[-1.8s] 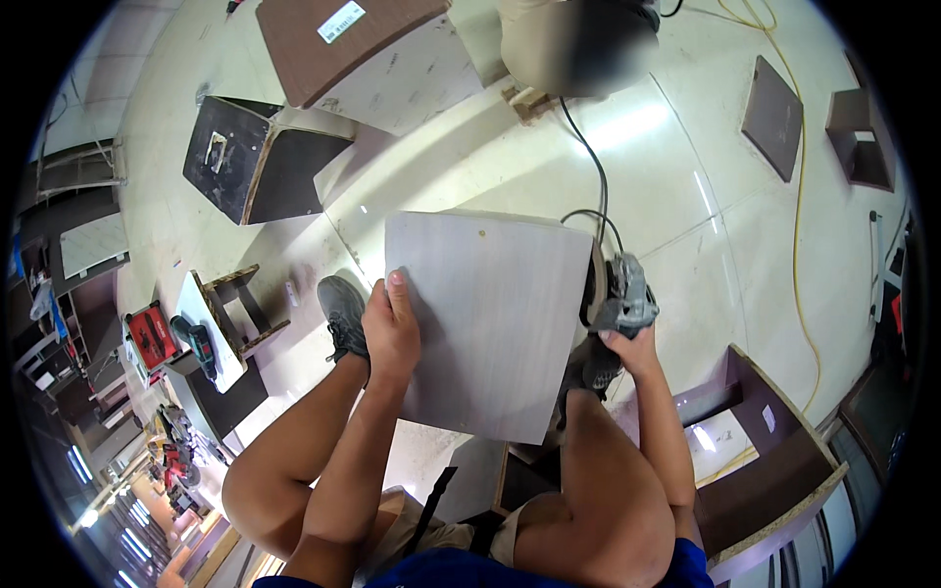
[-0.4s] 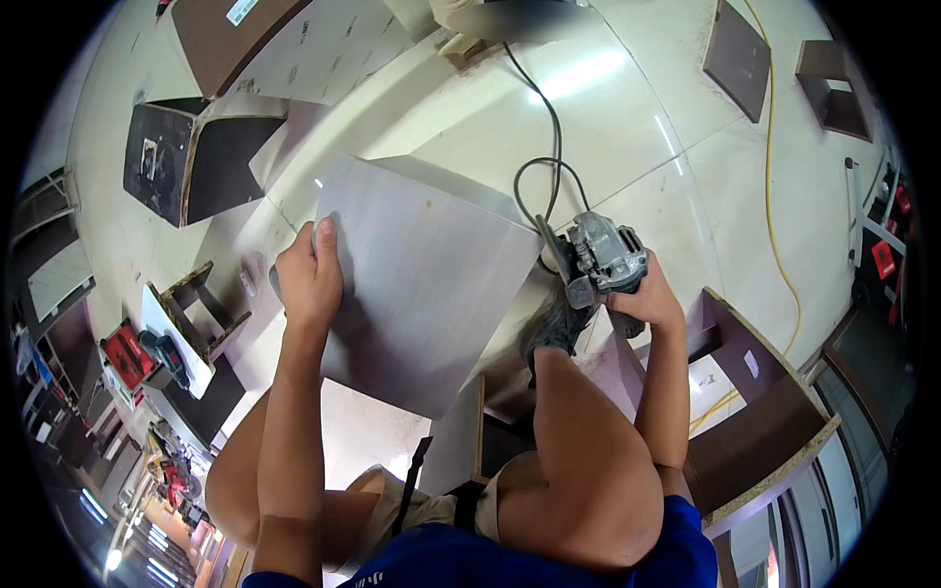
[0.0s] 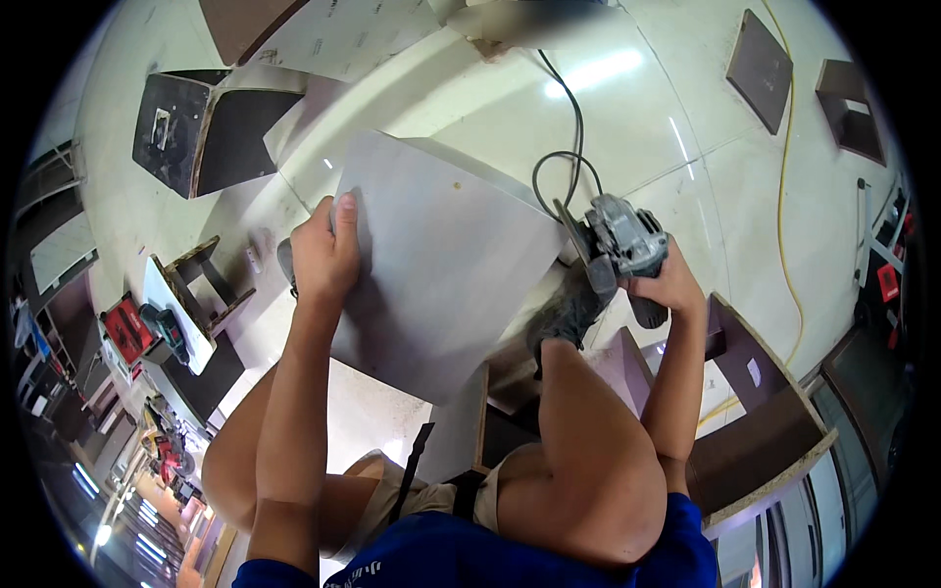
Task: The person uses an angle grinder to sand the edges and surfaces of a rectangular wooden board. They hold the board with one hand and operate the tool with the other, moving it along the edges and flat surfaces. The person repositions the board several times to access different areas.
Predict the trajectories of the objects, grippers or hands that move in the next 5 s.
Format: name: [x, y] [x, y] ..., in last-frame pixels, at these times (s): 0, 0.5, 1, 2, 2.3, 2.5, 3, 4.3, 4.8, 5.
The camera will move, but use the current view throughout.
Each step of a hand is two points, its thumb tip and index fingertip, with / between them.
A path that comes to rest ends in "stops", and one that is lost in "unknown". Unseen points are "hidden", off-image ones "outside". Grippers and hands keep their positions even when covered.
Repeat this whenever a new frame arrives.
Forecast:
gray wooden box with a board top: [438, 265] [444, 264] [441, 266] [435, 259] [439, 259] [442, 258] [456, 274] [445, 265] stops
corded angle grinder: [623, 250] [630, 256] [626, 263] [588, 248] [587, 240] [586, 260] [622, 244] [670, 210] [662, 216] [660, 217]
left hand: [351, 195]/[342, 219] [354, 196]/[346, 217] [348, 195]/[344, 213] [339, 214]/[352, 215] [343, 216]/[357, 225] [345, 220]/[360, 239] [365, 218]/[366, 244] [360, 209]/[364, 227] stops
right hand: [627, 286]/[627, 247] [634, 289]/[638, 246] [629, 294]/[631, 253] [589, 288]/[595, 252] [580, 281]/[590, 241] [576, 290]/[589, 249] [625, 283]/[626, 247] [691, 253]/[683, 225] [675, 257]/[667, 231] [674, 258]/[668, 238]

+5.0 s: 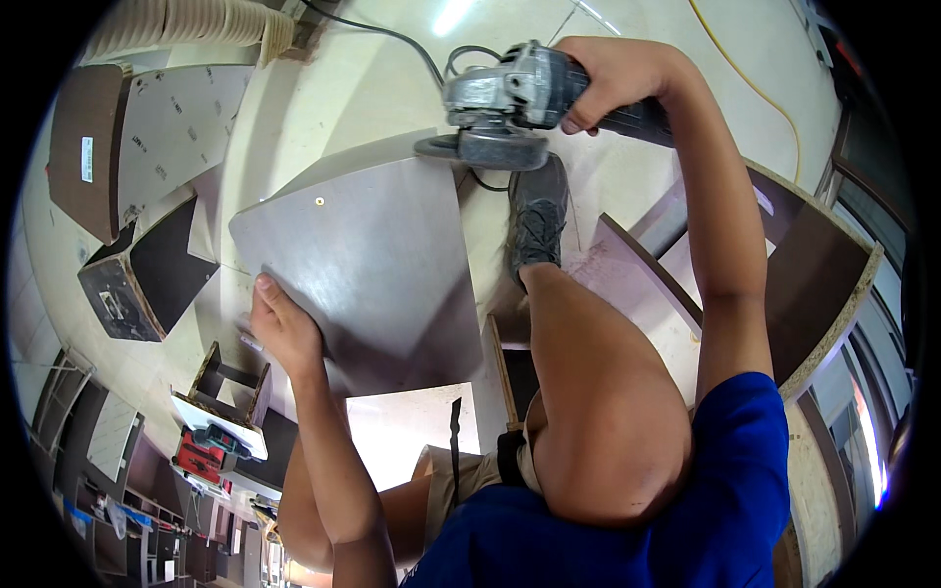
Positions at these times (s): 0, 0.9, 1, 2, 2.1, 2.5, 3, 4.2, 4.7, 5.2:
gray wooden box with a board top: [368, 269] [365, 268] [365, 268] [375, 260] [375, 258] [376, 259] [376, 258] [314, 264] [361, 261] [365, 266]
corded angle grinder: [532, 96] [537, 146] [525, 143] [531, 192] [525, 174] [530, 186] [513, 168] [496, 141] [490, 154] [509, 136]
left hand: [261, 276]/[283, 275] [259, 275]/[286, 277] [258, 275]/[284, 275] [263, 278]/[294, 275] [263, 277]/[294, 274] [264, 277]/[295, 285] [260, 277]/[292, 271] [208, 257]/[236, 258] [251, 289]/[280, 278] [259, 284]/[294, 298]
right hand: [574, 130]/[559, 111] [559, 181]/[546, 157] [548, 181]/[535, 157] [537, 225]/[533, 188] [532, 213]/[530, 180] [535, 225]/[529, 185] [508, 209]/[505, 177] [504, 181]/[503, 130] [496, 198]/[495, 164] [508, 179]/[502, 138]

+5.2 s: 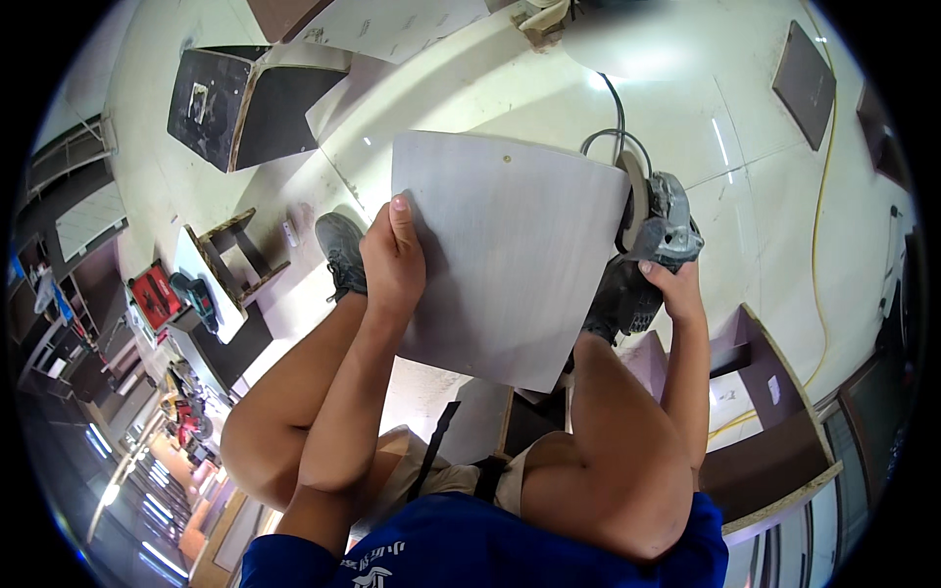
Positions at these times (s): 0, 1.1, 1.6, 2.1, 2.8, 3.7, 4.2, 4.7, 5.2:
gray wooden box with a board top: [500, 253] [492, 237] [492, 235] [493, 235] [429, 228] [403, 242] [390, 236] stops
corded angle grinder: [660, 235] [668, 228] [675, 252] [673, 257] [646, 235] [592, 204] [570, 242] [568, 233] [566, 213]
left hand: [398, 198]/[409, 231] [397, 162]/[393, 192] [393, 159]/[393, 191] [391, 161]/[392, 190] [336, 181]/[351, 186] [314, 196]/[331, 203] [302, 197]/[315, 198] stops
right hand: [641, 265]/[652, 231] [661, 263]/[666, 229] [670, 286]/[672, 253] [666, 289]/[668, 256] [646, 270]/[650, 244] [597, 241]/[596, 216] [582, 280]/[587, 250] [578, 273]/[583, 245] [574, 247]/[578, 225]

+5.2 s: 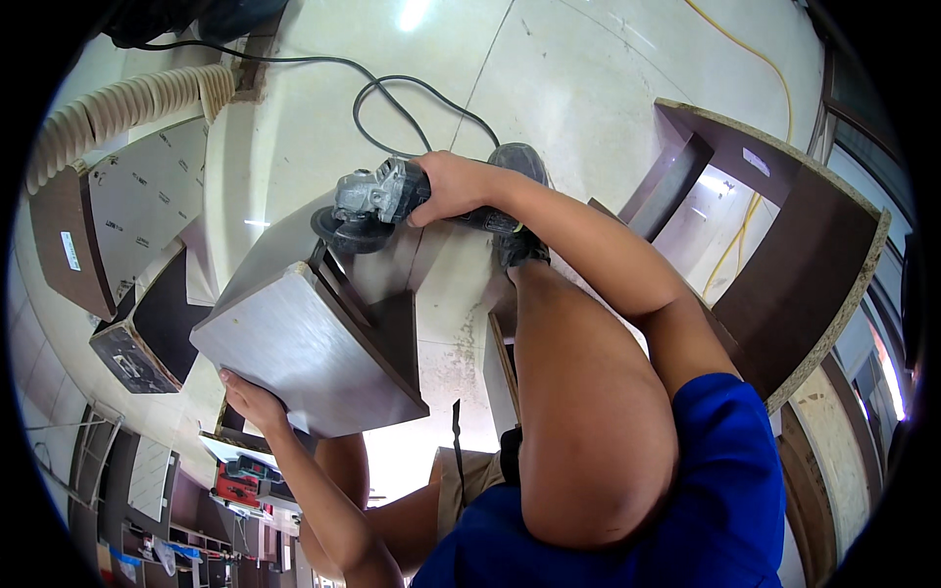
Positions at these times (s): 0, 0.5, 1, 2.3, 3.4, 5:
gray wooden box with a board top: [306, 332] [305, 334] [310, 337] [309, 328] [287, 346] hidden
corded angle grinder: [388, 198] [392, 179] [397, 171] [452, 129] [375, 225] [356, 209]
left hand: [220, 372]/[234, 357] [221, 373]/[236, 357] [224, 372]/[244, 359] [228, 364]/[252, 350] [281, 368]/[245, 359] unknown
right hand: [419, 219]/[412, 193] [417, 200]/[421, 182] [417, 188]/[433, 163] [460, 158]/[463, 151] [404, 249]/[400, 220] [390, 235]/[397, 199]

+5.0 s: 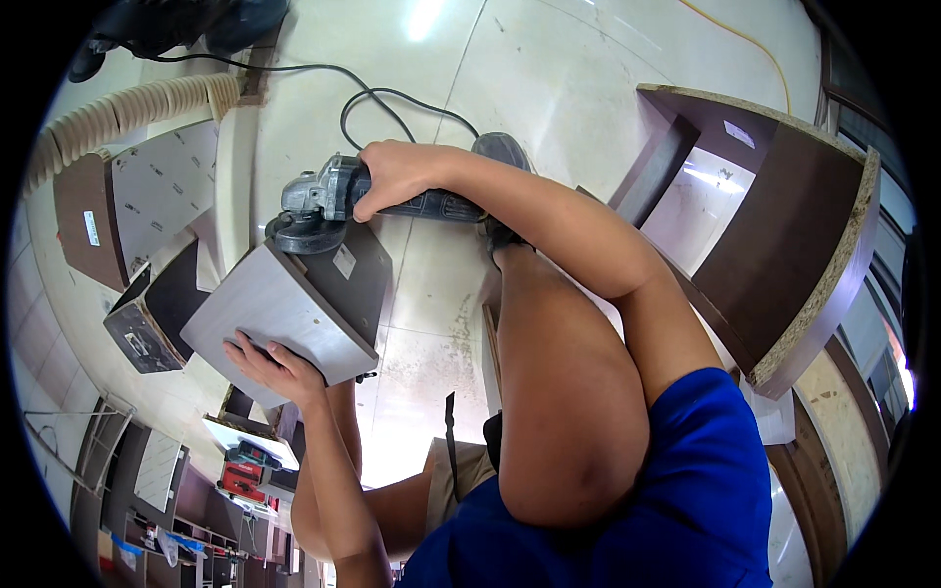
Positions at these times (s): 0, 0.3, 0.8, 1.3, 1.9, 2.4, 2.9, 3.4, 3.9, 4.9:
gray wooden box with a board top: hidden hidden [284, 311] [275, 323] [272, 326] stops
corded angle grinder: [341, 194] [361, 179] [364, 166] [382, 147] [380, 157] [392, 164] [389, 174] [379, 179] [376, 190] [389, 176]
right hand: [370, 215]/[381, 186] [381, 201]/[393, 178] [385, 183]/[397, 168] [398, 158]/[404, 152] [393, 171]/[397, 165] [402, 178]/[405, 170] [403, 190]/[400, 179] [402, 205]/[390, 178] [397, 223]/[389, 196] [403, 211]/[396, 182]

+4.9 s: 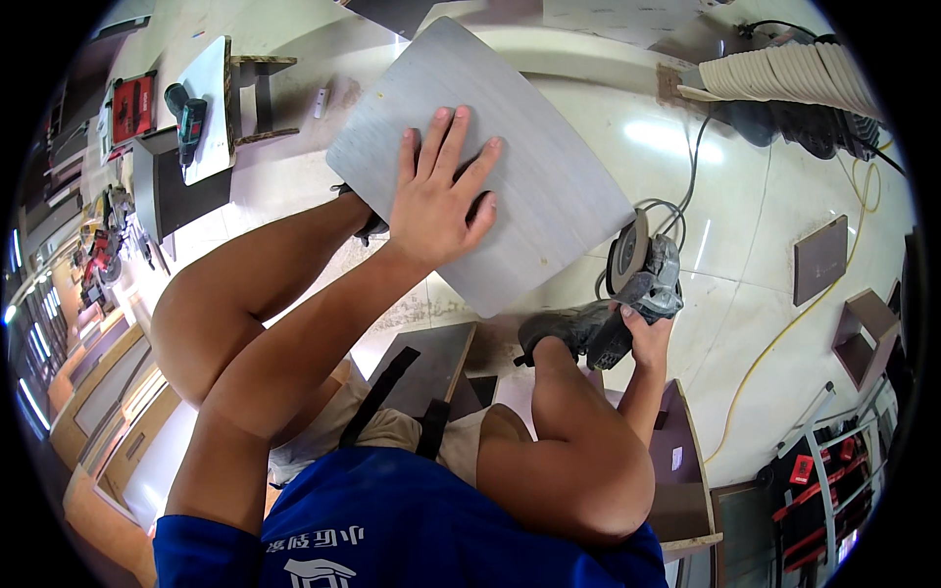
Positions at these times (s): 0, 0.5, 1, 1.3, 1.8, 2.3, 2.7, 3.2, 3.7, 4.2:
corded angle grinder: [647, 282] [649, 274] [655, 278] [660, 276] [670, 268] [670, 266] [659, 271] [622, 278] [620, 274] [613, 285]
right hand: [625, 301]/[636, 281] [627, 301]/[640, 279] [637, 302]/[645, 282] [642, 303]/[653, 278] [655, 301]/[667, 274] [660, 299]/[666, 266] [646, 300]/[651, 284] [599, 302]/[608, 287] [595, 295]/[600, 284] [588, 301]/[602, 284]

